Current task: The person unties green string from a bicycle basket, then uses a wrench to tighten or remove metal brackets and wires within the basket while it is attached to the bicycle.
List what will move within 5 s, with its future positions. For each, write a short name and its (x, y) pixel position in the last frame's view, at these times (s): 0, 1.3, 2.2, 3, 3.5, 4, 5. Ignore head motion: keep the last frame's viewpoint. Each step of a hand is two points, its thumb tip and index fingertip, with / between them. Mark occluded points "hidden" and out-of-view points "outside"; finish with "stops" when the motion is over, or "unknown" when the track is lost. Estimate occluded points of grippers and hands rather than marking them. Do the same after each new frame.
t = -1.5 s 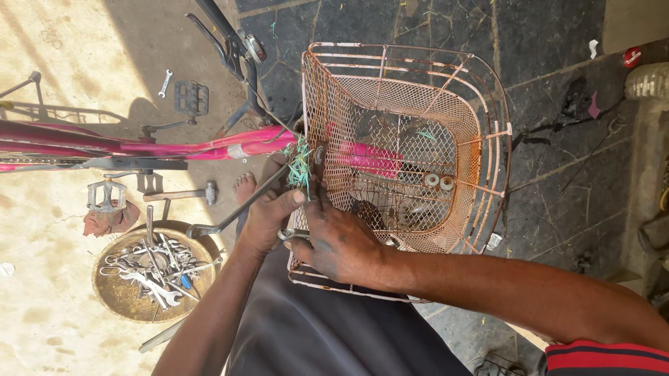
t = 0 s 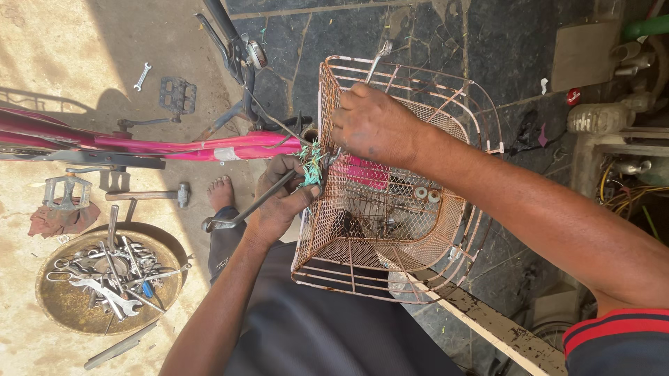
silver combination wrench: (361, 96) (343, 104) (304, 213) (354, 111) (337, 113) (316, 240) (349, 103)
right hand: (350, 135)/(355, 136) (359, 56)/(341, 82) (279, 227)/(304, 209) (371, 58)/(359, 88) (326, 84)/(326, 114) (300, 283)/(320, 267) (352, 48)/(335, 77)

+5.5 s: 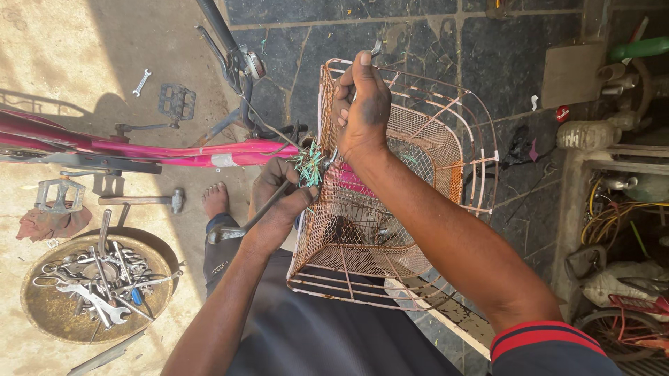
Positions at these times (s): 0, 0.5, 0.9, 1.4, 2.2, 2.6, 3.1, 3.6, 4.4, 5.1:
rusty pink wire basket: (391, 186) (392, 185) (391, 186) (397, 178) (360, 200) (363, 203) (362, 198) (341, 198) (350, 181) (377, 177)
long offset ring spanner: (259, 214) (258, 214) (260, 215) (291, 220) (318, 209) (295, 142) (216, 166) (291, 201) (330, 218) (268, 175)
silver combination wrench: (352, 107) (345, 109) (326, 128) (359, 156) hidden hidden (364, 212) (365, 215) (359, 215) (354, 216)
left hand: (312, 191)/(294, 180) (311, 190)/(292, 183) (310, 188)/(292, 182) (332, 188)/(313, 188) (325, 189)/(315, 167) (324, 160)/(325, 155) (266, 161)/(268, 157) (306, 177)/(302, 174) (329, 186)/(324, 164) (309, 164)/(308, 163)
right hand: (369, 54)/(349, 84) (359, 62)/(347, 106) (322, 102)/(323, 137) (328, 129)/(330, 132) (378, 179)/(372, 142) (381, 183)/(369, 153) (385, 183)/(369, 152) (355, 217)/(366, 159) (339, 200)/(347, 157) (336, 196)/(332, 161)

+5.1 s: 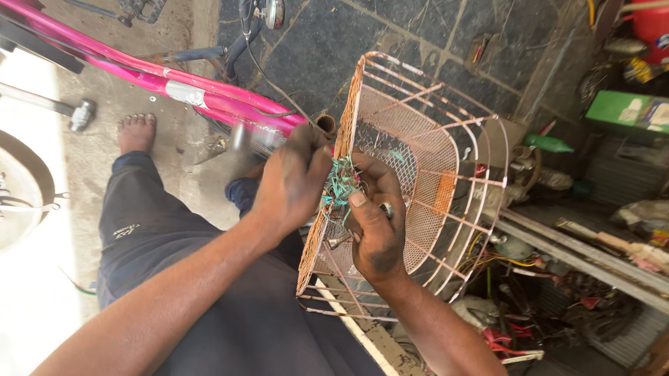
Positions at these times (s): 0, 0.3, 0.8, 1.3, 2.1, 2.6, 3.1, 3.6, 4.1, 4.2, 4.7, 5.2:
rusty pink wire basket: (402, 190) (420, 186) (424, 179) (423, 184) (393, 199) (386, 191) (383, 195) (391, 197) (391, 196) (395, 193) (402, 196) (399, 198)
long offset ring spanner: (274, 148) (298, 86) (299, 110) (277, 109) (277, 94) (273, 86) (263, 98) (279, 115) (282, 116) (288, 110) (293, 122) (285, 127)
silver combination wrench: (366, 221) (368, 219) (368, 209) (366, 208) (420, 119) (400, 101) (389, 155) (378, 212) (439, 131) (464, 119) (406, 115) (417, 118)
left hand: (325, 153)/(320, 151) (334, 128)/(322, 146) (333, 144)/(330, 143) (343, 166)/(329, 138) (327, 176)/(327, 143) (318, 170)/(322, 136) (311, 177)/(316, 144) (323, 180)/(324, 146) (328, 173)/(332, 143) (331, 175)/(333, 139) (350, 181)/(343, 103) (342, 179)/(334, 116)
right hand: (357, 196)/(356, 159) (356, 190)/(354, 158) (353, 180)/(350, 151) (375, 143)/(359, 140) (466, 33)/(416, 57) (438, 41)/(398, 60) (403, 132)/(385, 151) (350, 259)/(366, 242) (518, 63)/(469, 91) (535, 53)/(471, 79) (470, 46)/(421, 71) (437, 56)/(392, 105)

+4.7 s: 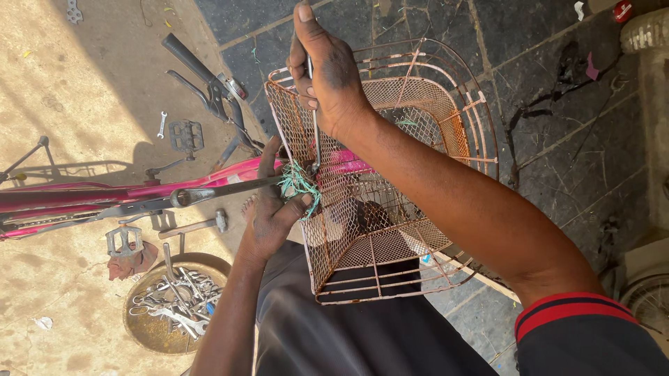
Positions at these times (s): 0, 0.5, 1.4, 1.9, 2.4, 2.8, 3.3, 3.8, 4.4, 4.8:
long offset ring spanner: (235, 188) (241, 190) (237, 197) (243, 201) (230, 195) (227, 185) (242, 186) (250, 199) (241, 224) (254, 216)
silver combination wrench: (315, 115) (320, 113) (331, 110) (317, 163) (331, 236) (318, 238) (319, 119) (313, 122) (316, 124) (318, 125)
left hand: (314, 197)/(277, 136) (313, 196)/(285, 146) (313, 200)/(286, 149) (315, 203)/(285, 146) (298, 205)/(289, 150) (298, 181)/(295, 154) (304, 189)/(299, 171) (319, 202)/(302, 178) (312, 202)/(304, 180) (313, 196)/(308, 177)
right hand: (307, 17)/(302, 66) (244, 87)/(273, 132) (332, 12)/(327, 68) (304, 180)/(321, 174) (318, 244)/(298, 198) (307, 250)/(296, 202) (294, 44)/(299, 81) (269, 31)/(283, 67) (270, 229)/(290, 229) (309, 223)/(333, 225)

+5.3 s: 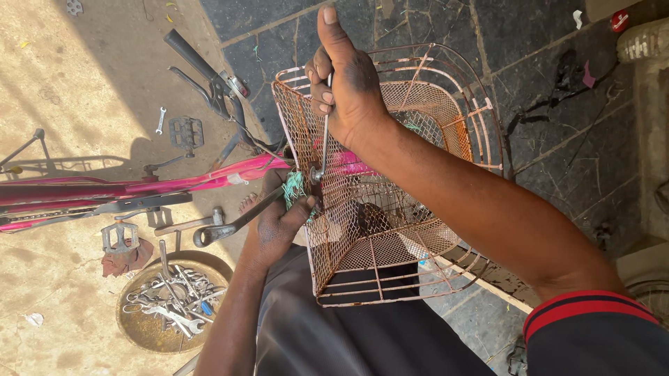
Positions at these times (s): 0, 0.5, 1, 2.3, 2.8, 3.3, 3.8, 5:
rusty pink wire basket: (389, 175) (399, 177) (398, 175) (401, 170) (403, 173) (402, 174) (405, 174) (411, 189)
long offset ring spanner: (249, 215) (260, 229) (251, 239) (270, 232) (275, 229) (273, 231) (278, 229) (273, 121)
silver combination wrench: (326, 123) (318, 165) (309, 212) (314, 114) (294, 181) (315, 222) hidden (445, 211)
left hand: (311, 196)/(299, 174) (316, 198)/(304, 179) (318, 203)/(310, 189) (322, 200)/(309, 174) (318, 197)/(309, 174) (315, 193)/(304, 173) (316, 184)/(317, 168) (317, 162)/(327, 159)
right hand: (337, 17)/(335, 72) (276, 48)/(295, 108) (272, 279)/(301, 255) outside/(309, 60) (277, 132)/(296, 164) (291, 309)/(323, 278) (318, 202)/(342, 174) (436, 218)/(431, 163)

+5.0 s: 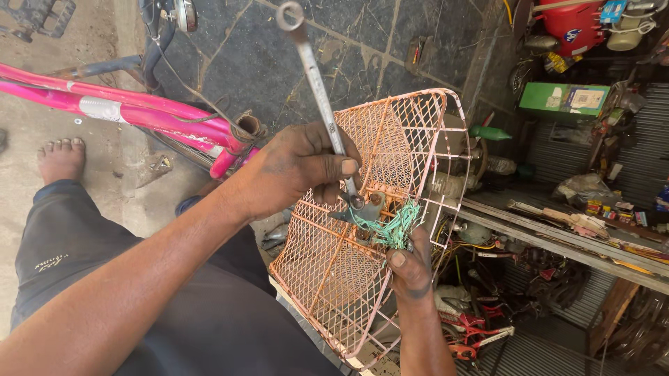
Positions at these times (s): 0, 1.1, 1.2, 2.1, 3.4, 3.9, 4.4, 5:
rusty pink wire basket: (371, 225) (373, 221) (374, 221) (376, 215) (392, 216) (373, 206) (376, 201) (378, 202)
long offset ring spanner: (323, 104) (319, 104) (301, 70) (319, 189) (325, 165) hidden hidden hidden
silver combination wrench: (395, 253) (395, 254) (395, 253) (397, 248) hidden hidden (384, 133) (369, 122)
left hand: (352, 166)/(352, 168) (343, 151)/(352, 146) (321, 137)/(336, 115) (312, 185)/(313, 194) (339, 150)/(324, 144) (336, 155)/(315, 144) (334, 157)/(313, 148) (335, 158)/(316, 156)
right hand: (396, 256)/(388, 210) (387, 267)/(376, 209) (388, 268)/(374, 212) (385, 259)/(372, 209) (370, 245)/(348, 198) (388, 181)/(372, 177) (426, 45)/(379, 79) (410, 17)/(372, 58)

